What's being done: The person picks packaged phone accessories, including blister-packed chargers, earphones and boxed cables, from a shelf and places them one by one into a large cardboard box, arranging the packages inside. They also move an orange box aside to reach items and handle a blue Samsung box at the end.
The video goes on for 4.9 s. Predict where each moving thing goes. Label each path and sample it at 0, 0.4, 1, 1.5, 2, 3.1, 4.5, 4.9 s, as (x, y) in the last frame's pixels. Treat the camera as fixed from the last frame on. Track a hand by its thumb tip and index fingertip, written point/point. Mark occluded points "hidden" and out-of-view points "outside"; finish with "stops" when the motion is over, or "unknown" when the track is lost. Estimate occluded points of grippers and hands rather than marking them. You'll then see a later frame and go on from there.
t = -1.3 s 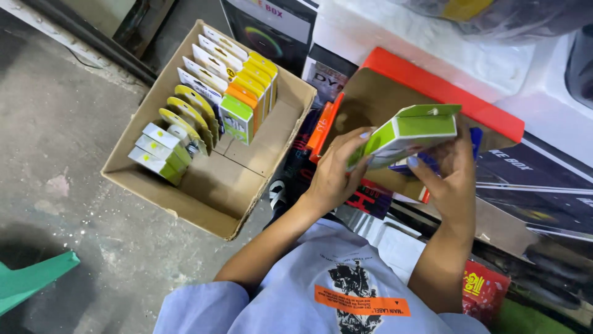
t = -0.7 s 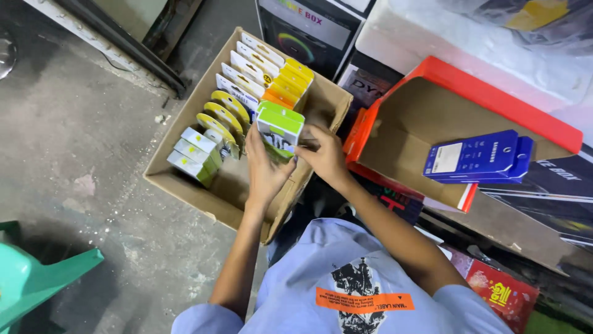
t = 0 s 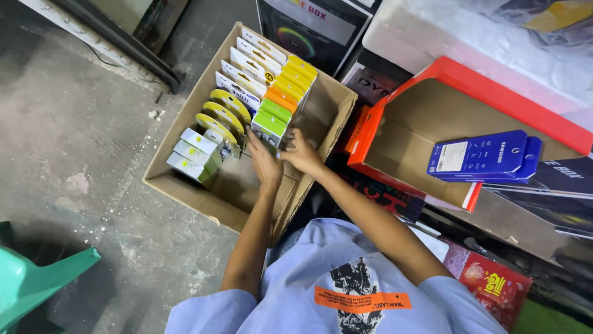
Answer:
blue Samsung box: (477, 155) (477, 155) (477, 155) (477, 155) (477, 148) (342, 181) (265, 141) (269, 138)
left hand: (278, 151)/(247, 127) (285, 151)/(248, 130) (298, 168)/(290, 162) (295, 185)/(292, 187) (309, 179)/(298, 163) (324, 222)/(344, 171) (279, 154)/(257, 142) (289, 156)/(255, 141)
right hand: (278, 155)/(290, 130) (289, 158)/(296, 130) (307, 178)/(309, 173) (473, 154)/(476, 153) (488, 157)/(504, 158) (403, 168)/(396, 134) (279, 135)/(272, 130) (304, 139)/(301, 128)

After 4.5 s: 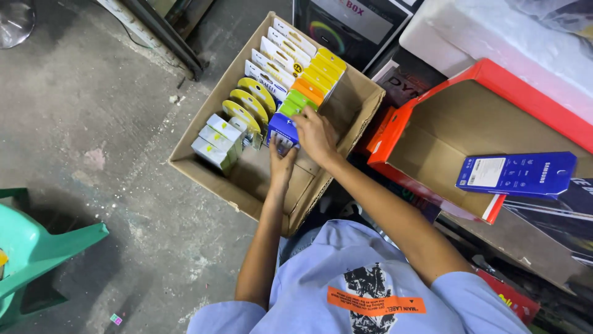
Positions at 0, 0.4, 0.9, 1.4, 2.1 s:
blue Samsung box: (514, 174) (514, 174) (514, 174) (520, 164) (433, 155)
left hand: (295, 146)/(274, 133) (305, 148)/(272, 131) (326, 154)/(302, 126) (427, 182)/(437, 149) (434, 179)/(410, 125)
right hand: (299, 125)/(292, 120) (325, 131)/(323, 119) (523, 167)/(531, 157) (549, 175)/(556, 182) (456, 189)/(474, 188)

